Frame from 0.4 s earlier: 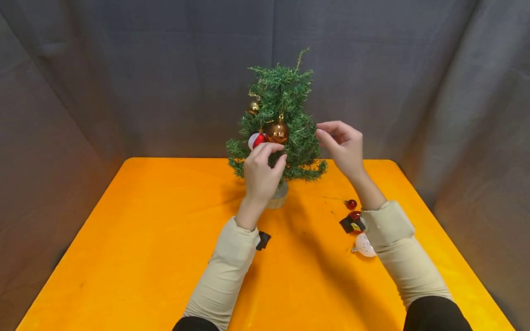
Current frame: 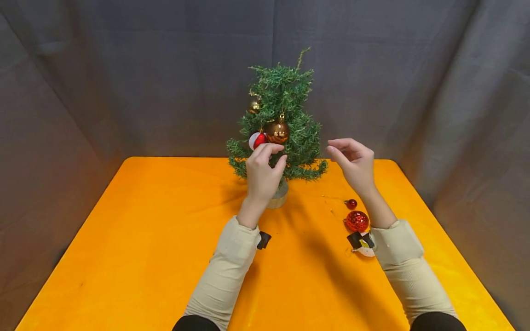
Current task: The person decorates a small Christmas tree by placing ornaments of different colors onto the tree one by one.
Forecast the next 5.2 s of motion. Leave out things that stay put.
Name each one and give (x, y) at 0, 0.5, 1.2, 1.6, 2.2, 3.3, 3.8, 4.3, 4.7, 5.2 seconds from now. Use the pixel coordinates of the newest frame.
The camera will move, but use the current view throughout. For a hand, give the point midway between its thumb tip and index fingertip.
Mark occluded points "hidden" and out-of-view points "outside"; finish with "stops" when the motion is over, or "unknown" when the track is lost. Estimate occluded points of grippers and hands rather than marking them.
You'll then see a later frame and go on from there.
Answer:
white speckled ball ornament: (367, 250) (367, 250) (367, 250) (367, 250) (367, 250) (367, 243) (367, 242) (365, 242) (362, 238) (355, 230)
right hand: (326, 148) (337, 167) (351, 186) (354, 200) (356, 216) (354, 231) (356, 238) (356, 237) (354, 232) (348, 225)

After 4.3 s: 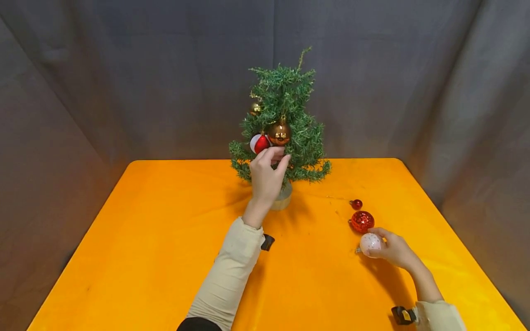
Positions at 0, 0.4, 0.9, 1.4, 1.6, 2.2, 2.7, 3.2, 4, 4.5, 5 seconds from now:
white speckled ball ornament: (371, 245) (368, 241) (361, 233) (356, 227) (353, 225) (344, 218) (336, 209) (333, 200) (327, 184) (323, 179) (317, 169)
right hand: (361, 239) (359, 233) (353, 226) (349, 222) (347, 219) (339, 211) (334, 205) (331, 196) (328, 182) (325, 177) (318, 166)

